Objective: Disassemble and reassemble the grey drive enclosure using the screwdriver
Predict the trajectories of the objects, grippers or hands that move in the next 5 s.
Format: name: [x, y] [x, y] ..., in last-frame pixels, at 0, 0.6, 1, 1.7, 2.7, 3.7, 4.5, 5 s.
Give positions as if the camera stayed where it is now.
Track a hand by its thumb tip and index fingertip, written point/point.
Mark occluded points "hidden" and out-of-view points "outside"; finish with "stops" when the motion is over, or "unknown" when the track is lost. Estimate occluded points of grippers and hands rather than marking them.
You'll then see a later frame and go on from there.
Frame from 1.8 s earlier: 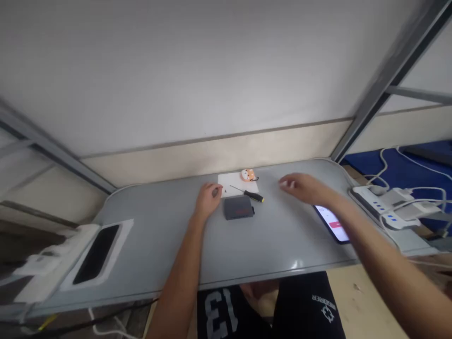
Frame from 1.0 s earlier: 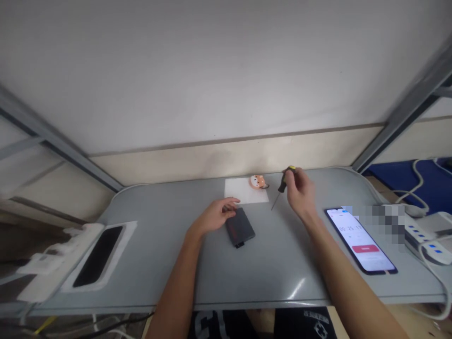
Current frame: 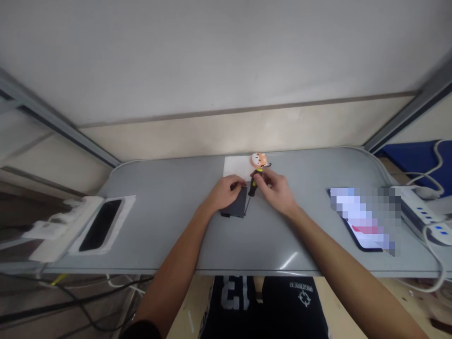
black and yellow screwdriver: [252, 190] [255, 188] [268, 174] [270, 164] [287, 175] [274, 181] [285, 176] [270, 180]
grey drive enclosure cover: [236, 202] [236, 202] [234, 209] [232, 206] [231, 204] [246, 195] [255, 192] [260, 194]
left hand: [240, 184]/[247, 186] [241, 187]/[248, 188] [246, 190]/[250, 189] [232, 176]/[233, 176] [233, 207]/[242, 183] [243, 211]/[247, 187] [248, 211]/[253, 185] [229, 209]/[240, 184]
right hand: [255, 176]/[256, 183] [258, 174]/[257, 178] [280, 159]/[274, 165] [287, 155]/[279, 161] [297, 153]/[288, 163] [274, 168]/[274, 171] [283, 158]/[281, 167] [261, 188]/[267, 187]

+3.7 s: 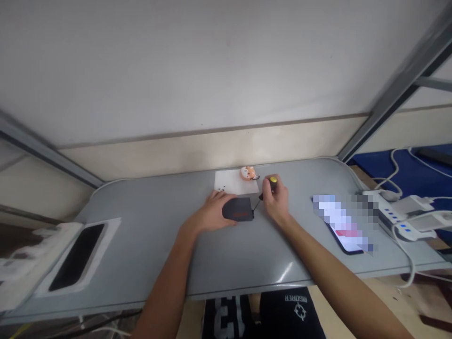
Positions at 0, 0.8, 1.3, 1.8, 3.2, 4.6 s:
black and yellow screwdriver: [263, 194] [273, 188] [260, 193] [373, 253] [258, 197] [237, 191]
grey drive enclosure cover: [239, 209] [247, 206] [252, 206] [254, 206] [252, 206] [275, 205]
smartphone with lit screen: [341, 224] [341, 224] [341, 224] [339, 223] [324, 199] [324, 199]
left hand: [236, 225]/[239, 201] [241, 225]/[244, 199] [222, 225]/[232, 199] [224, 224]/[233, 200] [234, 224]/[239, 200] [218, 206]/[220, 208]
right hand: [262, 181]/[263, 184] [269, 172]/[269, 180] [252, 201]/[257, 199] [347, 248]/[368, 247] [253, 205]/[259, 200] [239, 179]/[240, 187]

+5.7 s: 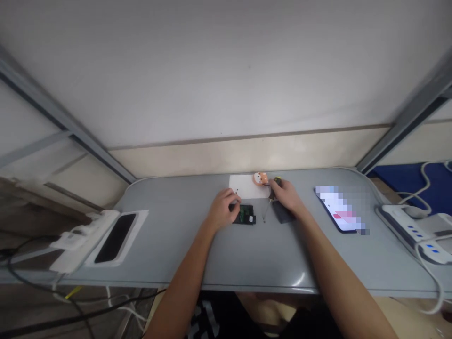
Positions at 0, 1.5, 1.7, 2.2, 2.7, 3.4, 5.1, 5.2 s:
black and yellow screwdriver: [272, 194] [278, 185] [279, 185] [251, 194] [250, 196] [233, 189] stops
left hand: [239, 204]/[242, 205] [252, 187]/[254, 188] [247, 189]/[249, 193] [228, 203]/[234, 207] [230, 201]/[235, 208] [224, 197]/[228, 203] unknown
right hand: [268, 179]/[273, 192] [284, 170]/[280, 181] [284, 170]/[281, 181] [254, 185]/[255, 190] [251, 189]/[252, 193] [230, 188]/[228, 176] [238, 184]/[229, 178] [239, 183]/[229, 180]

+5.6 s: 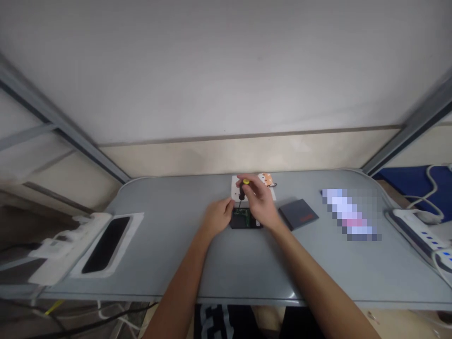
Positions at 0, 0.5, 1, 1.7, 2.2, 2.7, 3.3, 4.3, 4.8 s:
right hand: [244, 185]/[238, 183] [245, 183]/[241, 182] [249, 172]/[241, 175] [254, 173]/[251, 181] [258, 170]/[252, 180] [253, 170]/[247, 178] [251, 172]/[248, 178] [250, 174]/[249, 180] [251, 175]/[249, 182]

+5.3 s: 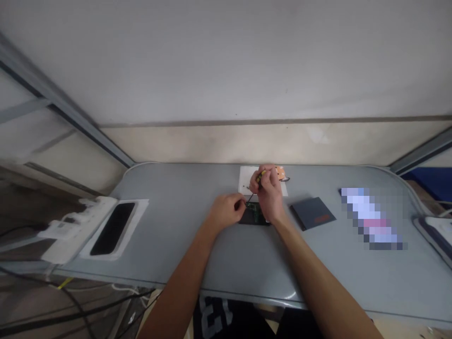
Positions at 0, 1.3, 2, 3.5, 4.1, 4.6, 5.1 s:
right hand: [266, 170]/[262, 175] [265, 171]/[260, 178] [271, 165]/[263, 170] [274, 166]/[264, 172] [272, 166]/[264, 173] [269, 166]/[268, 172] [276, 163]/[269, 172]

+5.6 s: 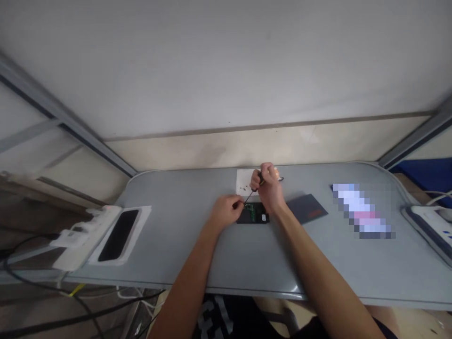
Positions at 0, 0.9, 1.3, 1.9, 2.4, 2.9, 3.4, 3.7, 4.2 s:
right hand: [264, 165]/[264, 172] [264, 164]/[256, 170] [263, 162]/[253, 172] [266, 161]/[256, 169] [264, 162]/[257, 170] [261, 162]/[255, 171] [260, 164]/[258, 171] [265, 161]/[260, 168] [265, 161]/[257, 167]

